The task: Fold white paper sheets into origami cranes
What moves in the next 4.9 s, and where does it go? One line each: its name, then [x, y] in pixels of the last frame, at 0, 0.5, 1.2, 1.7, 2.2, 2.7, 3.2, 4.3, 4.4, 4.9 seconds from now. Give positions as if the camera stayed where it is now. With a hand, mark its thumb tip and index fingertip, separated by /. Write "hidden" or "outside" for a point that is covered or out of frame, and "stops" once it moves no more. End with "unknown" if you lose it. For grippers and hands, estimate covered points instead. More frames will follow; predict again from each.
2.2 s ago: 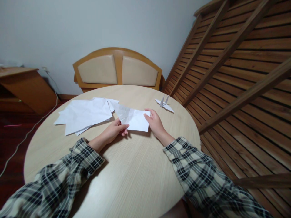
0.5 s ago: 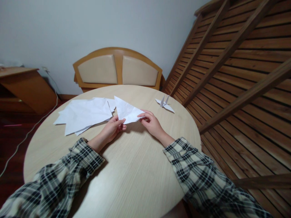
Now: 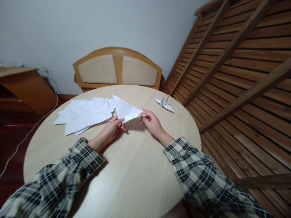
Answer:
folded white paper sheet: [126, 111] [126, 109] [130, 111] [129, 110] [128, 109] [129, 114] [132, 116] stops
left hand: [126, 119]/[124, 119] [125, 117]/[123, 118] [128, 119]/[129, 121] [125, 115]/[128, 120] [125, 116]/[126, 121] [131, 125]/[130, 133] [133, 127]/[131, 135] [133, 125]/[128, 137] stops
right hand: [142, 118]/[139, 115] [142, 119]/[140, 117] [142, 114]/[143, 115] [140, 117]/[142, 117] [139, 118]/[142, 112] [144, 112]/[148, 109] [133, 125]/[133, 129] [142, 112]/[143, 125] [143, 111]/[144, 125] [150, 106]/[149, 121]

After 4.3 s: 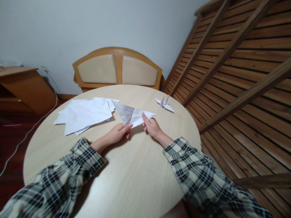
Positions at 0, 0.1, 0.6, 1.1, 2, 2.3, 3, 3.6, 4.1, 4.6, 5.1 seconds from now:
folded white paper sheet: [132, 115] [132, 115] [132, 115] [131, 113] [133, 124] [134, 126] [136, 131] [137, 124] [139, 118] [135, 118] [130, 121]
left hand: [133, 125]/[128, 137] [133, 125]/[128, 137] [132, 125]/[128, 137] [132, 123]/[132, 131] [127, 120]/[128, 124] [128, 121]/[130, 125] [131, 125]/[130, 129] [129, 118]/[130, 121] [143, 131]/[139, 113] [133, 124]/[135, 114] [130, 119]/[131, 114]
right hand: [142, 113]/[143, 126] [144, 112]/[144, 125] [150, 107]/[149, 122] [155, 106]/[149, 120] [142, 114]/[139, 124] [140, 117]/[138, 126] [136, 128]/[133, 125] [137, 124]/[136, 120] [138, 119]/[137, 114] [137, 121]/[135, 108] [138, 125]/[131, 111]

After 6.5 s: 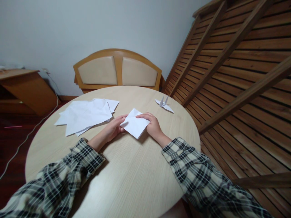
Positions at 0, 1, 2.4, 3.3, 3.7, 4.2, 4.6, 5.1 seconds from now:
folded white paper sheet: [135, 124] [128, 131] [129, 130] [130, 119] [129, 115] stops
left hand: [126, 120]/[130, 117] [122, 116]/[121, 121] [124, 116]/[123, 118] [125, 116]/[125, 118] [130, 122]/[128, 129] [132, 125]/[130, 125] [131, 122]/[130, 124] [129, 120]/[129, 122]
right hand: [143, 120]/[136, 118] [140, 127]/[130, 126] [140, 113]/[135, 130] [144, 111]/[135, 123] [144, 111]/[134, 120] [145, 110]/[135, 117] [142, 111]/[135, 115] [140, 115]/[138, 110]

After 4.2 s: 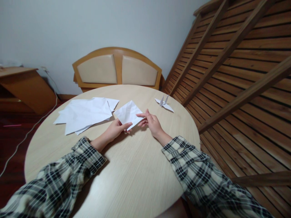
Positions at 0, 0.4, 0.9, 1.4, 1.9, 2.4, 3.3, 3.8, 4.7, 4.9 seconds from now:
left hand: [133, 124]/[131, 124] [131, 121]/[131, 124] [129, 119]/[129, 122] [128, 118]/[128, 121] [129, 119]/[126, 123] [130, 122]/[128, 127] [134, 125]/[131, 128] stops
right hand: [146, 109]/[136, 116] [143, 110]/[135, 114] [141, 114]/[138, 110] [139, 118]/[139, 107] [137, 123]/[134, 118] [137, 117]/[138, 119] [138, 116]/[144, 116] [142, 114]/[146, 114] [140, 115]/[144, 110] [136, 119]/[137, 112]

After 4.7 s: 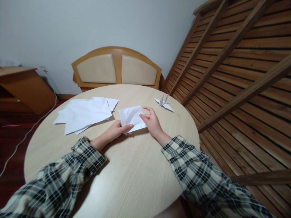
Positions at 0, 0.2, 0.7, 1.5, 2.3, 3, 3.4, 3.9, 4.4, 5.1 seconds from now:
folded white paper sheet: [132, 119] [131, 119] [133, 121] [134, 121] [134, 111] [134, 115] [134, 114] [137, 114] [136, 114] [136, 117]
left hand: [134, 126]/[132, 128] [133, 125]/[132, 127] [134, 127]/[133, 127] [135, 129]/[133, 131] [136, 118]/[134, 123] [138, 122]/[138, 118] [137, 121]/[137, 121] [122, 108]/[128, 109] [127, 117]/[127, 108] [131, 120]/[132, 117]
right hand: [139, 114]/[143, 109] [135, 119]/[137, 112] [135, 120]/[135, 120] [137, 115]/[139, 120] [139, 109]/[139, 114] [137, 112]/[136, 113] [136, 113]/[135, 112] [139, 111]/[138, 109] [137, 112]/[136, 111] [133, 119]/[133, 113]

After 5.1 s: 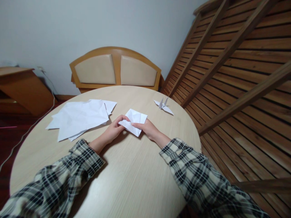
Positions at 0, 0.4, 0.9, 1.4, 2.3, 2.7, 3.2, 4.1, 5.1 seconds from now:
left hand: [129, 125]/[129, 122] [127, 124]/[128, 116] [128, 126]/[131, 124] [125, 124]/[128, 120] [131, 122]/[127, 112] [130, 121]/[129, 119] [129, 120]/[129, 122] [130, 119]/[129, 122] [128, 117]/[127, 123]
right hand: [131, 125]/[131, 117] [132, 125]/[132, 117] [133, 125]/[132, 118] [132, 126]/[132, 118] [132, 129]/[129, 122] [131, 127]/[128, 122] [131, 125]/[128, 122] [128, 129]/[126, 121] [129, 127]/[129, 126]

